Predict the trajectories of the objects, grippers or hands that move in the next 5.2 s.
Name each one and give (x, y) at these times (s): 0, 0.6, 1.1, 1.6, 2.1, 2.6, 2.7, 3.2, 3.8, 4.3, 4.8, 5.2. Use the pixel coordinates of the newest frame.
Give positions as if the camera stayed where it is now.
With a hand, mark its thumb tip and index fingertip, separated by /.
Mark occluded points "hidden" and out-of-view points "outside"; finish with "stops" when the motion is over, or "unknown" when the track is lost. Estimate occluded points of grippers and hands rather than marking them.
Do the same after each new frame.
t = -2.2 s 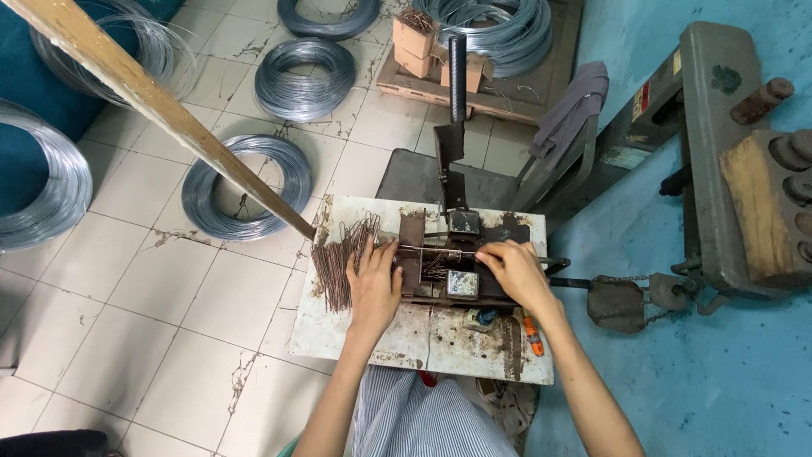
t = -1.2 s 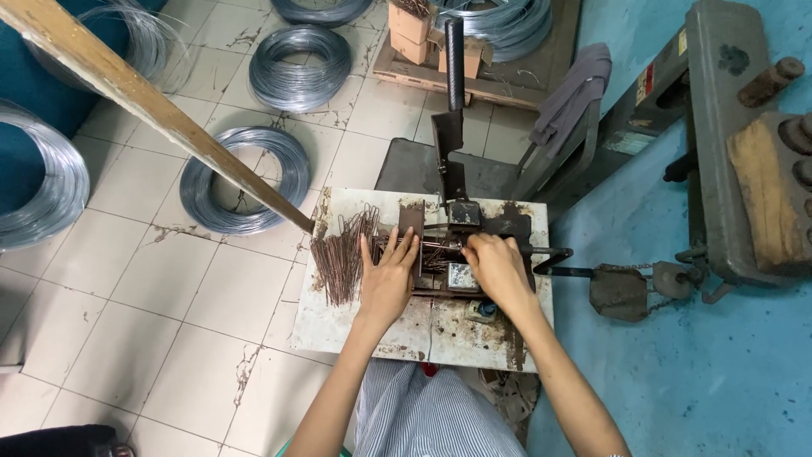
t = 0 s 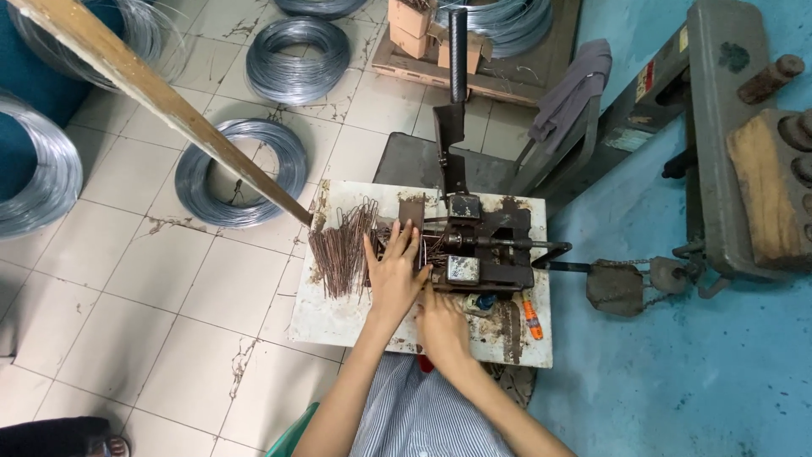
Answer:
black clamp lever: (458, 81) (458, 81) (458, 81) (458, 81) (458, 81) (458, 81) (458, 81) (458, 81) (458, 81) (474, 123) (474, 303) (475, 309)
black crank handle: (553, 258) (559, 257) (555, 267) (555, 256) (553, 223) (552, 193) (545, 220) (550, 253) (556, 265) stops
left hand: (430, 269)/(418, 233) (429, 266)/(429, 237) (429, 267)/(430, 238) (428, 266)/(426, 232) (421, 267)/(424, 234) (422, 269)/(427, 237) (422, 269)/(427, 236) (425, 265)/(424, 232) (474, 94)/(435, 55) (513, 105)/(500, 101) (502, 341)/(491, 339) (490, 391)/(492, 356)
right hand: (424, 317)/(425, 296) (563, 245)/(577, 248) (554, 241)/(555, 249) (543, 239)/(544, 255) (538, 234)/(533, 248) (543, 235)/(544, 237) (542, 233)/(539, 242) (546, 234)/(545, 254) (514, 236)/(527, 226) (520, 234)/(525, 231) stops

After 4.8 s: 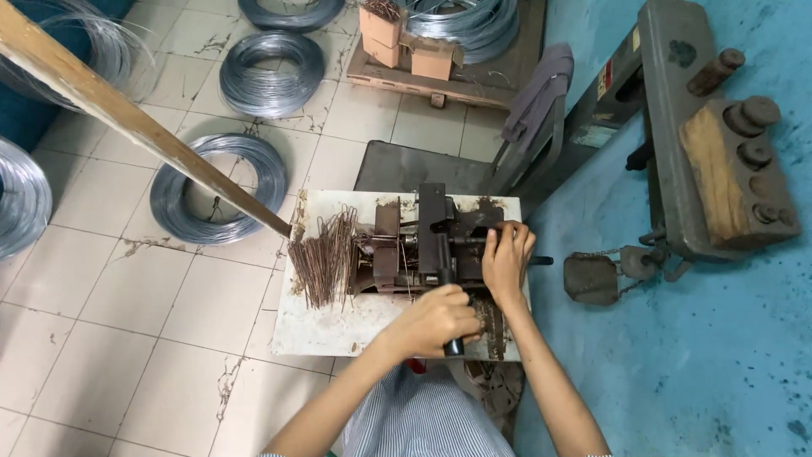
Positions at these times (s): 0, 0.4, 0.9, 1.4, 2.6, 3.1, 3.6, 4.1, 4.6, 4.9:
black crank handle: (528, 256) (527, 257) (530, 253) (522, 278) (541, 172) (528, 255) (537, 322) (549, 185) (518, 230) (515, 280)
left hand: (479, 334)/(468, 333) (470, 384)/(471, 350) (506, 350)/(487, 325) (501, 335)/(493, 313) (508, 328)/(504, 298) (503, 322)/(494, 295) (498, 315)/(493, 295) (496, 313)/(488, 295) (484, 302)/(485, 283) (476, 301)/(483, 280)
right hand: (494, 229)/(497, 228) (495, 231)/(498, 228) (528, 225)/(517, 220) (508, 296)/(511, 284) (542, 169)/(555, 142) (516, 263)/(508, 252) (556, 341)/(542, 323) (571, 191)/(564, 162) (511, 226)/(510, 213) (521, 295)/(513, 285)

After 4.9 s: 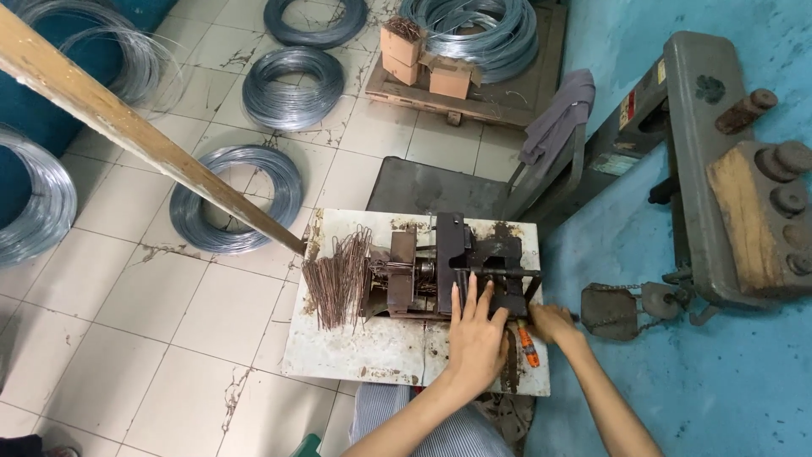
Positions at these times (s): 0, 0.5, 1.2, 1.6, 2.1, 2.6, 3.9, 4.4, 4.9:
black crank handle: (532, 308) (579, 337) (548, 202) (525, 238) (528, 317) (586, 326) (530, 319) (587, 323) (557, 200)
left hand: (494, 334)/(503, 314) (488, 345)/(508, 322) (505, 342)/(508, 320) (503, 341)/(505, 317) (498, 338)/(503, 314) (490, 344)/(506, 321) (497, 334)/(505, 316) (497, 346)/(511, 321) (505, 350)/(510, 325)
right hand: (538, 324)/(529, 313) (605, 357)/(586, 336) (563, 218)/(567, 171) (528, 254)/(527, 222) (533, 336)/(533, 328) (603, 341)/(586, 333) (540, 335)/(528, 326) (613, 342)/(589, 332) (566, 208)/(581, 176)

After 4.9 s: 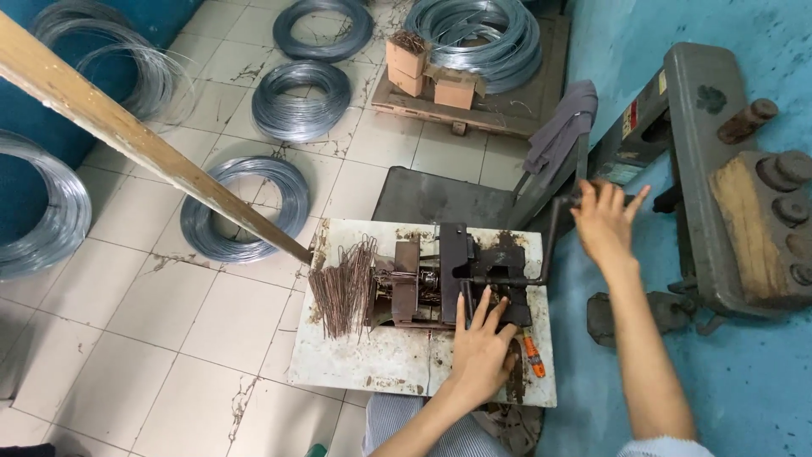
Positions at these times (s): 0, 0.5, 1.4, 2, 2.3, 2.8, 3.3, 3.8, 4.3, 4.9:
black clamp lever: (471, 334) (467, 331) (473, 353) (475, 269) (457, 159) (446, 132) stops
black crank handle: (560, 208) (535, 255) (549, 314) (549, 314) (549, 314) (549, 314) (549, 314) (551, 299) (556, 280) (546, 291)
left hand: (509, 358)/(514, 333) (506, 349)/(514, 327) (473, 296)/(470, 276) (431, 260)/(420, 233) (431, 261)/(421, 232) (430, 258)/(422, 231) (425, 253)/(420, 230) (415, 255)/(414, 230) (407, 259)/(410, 233) (380, 264)/(390, 252)
right hand: (570, 215)/(584, 184) (554, 262)/(540, 238) (466, 364)/(490, 338) (453, 266)/(465, 254) (444, 148)/(471, 130) (435, 119)/(458, 110) (526, 219)/(525, 230) (554, 253)/(528, 271) (569, 258)/(552, 266) (429, 287)/(431, 279)

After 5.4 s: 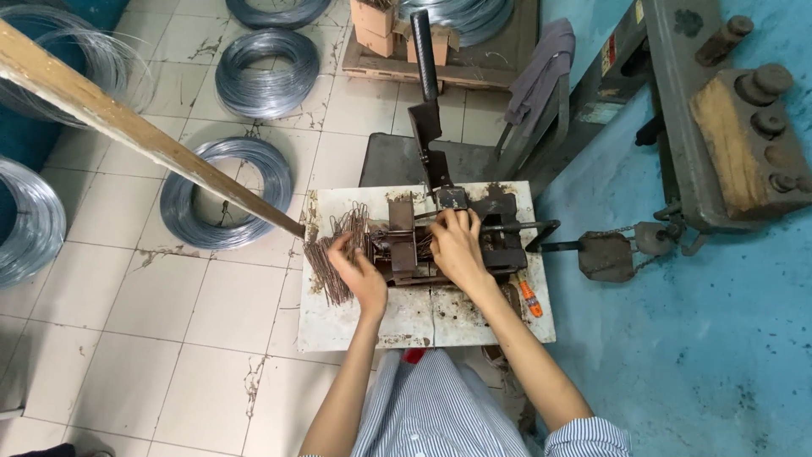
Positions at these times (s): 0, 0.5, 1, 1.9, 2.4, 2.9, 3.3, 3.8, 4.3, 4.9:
small bunch of bent wire clips: hidden hidden hidden hidden hidden hidden hidden (383, 256) (364, 280) (398, 318)
left hand: (357, 251)/(353, 233) (395, 255)/(389, 249) (394, 256)/(386, 255) (389, 258)/(389, 261) (390, 257)/(386, 259) (392, 254)/(382, 257) (393, 261)/(378, 257) (386, 254)/(392, 243) (367, 274)/(359, 263) (397, 335)/(393, 317)
right hand: (435, 245)/(433, 237) (444, 234)/(435, 231) (429, 244)/(421, 240) (433, 239)/(428, 240) (433, 238)/(429, 240) (432, 240)/(428, 241) (435, 242)/(426, 243) (381, 310)/(375, 285) (368, 285)/(377, 273) (388, 312)/(387, 315)

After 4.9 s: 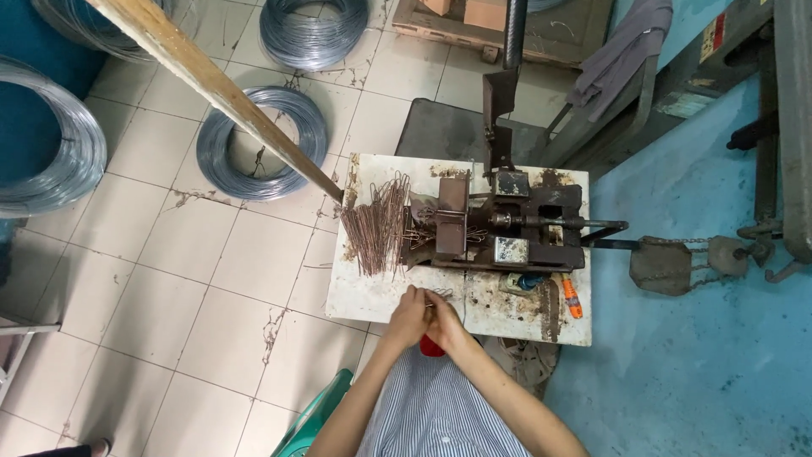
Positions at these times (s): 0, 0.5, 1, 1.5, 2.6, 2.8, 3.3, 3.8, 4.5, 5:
small bunch of bent wire clips: (431, 298) (442, 284) (444, 283) (444, 283) (439, 288) stops
left hand: (429, 315)/(426, 296) (413, 289)/(410, 271) (402, 271)/(366, 244) (385, 257)/(365, 226) (410, 273)/(407, 270) (406, 281)/(412, 280) (385, 260)/(383, 247) (391, 267)/(393, 264) (420, 272)/(419, 275) (433, 247)/(422, 233)
right hand: (423, 291)/(420, 293) (433, 290)/(454, 290) (428, 295)/(446, 292) (426, 301)/(436, 297) (425, 287)/(425, 283) (424, 293)/(421, 286) (425, 299)/(421, 287) (424, 296)/(420, 290) (452, 295)/(446, 293) (439, 295)/(456, 279)

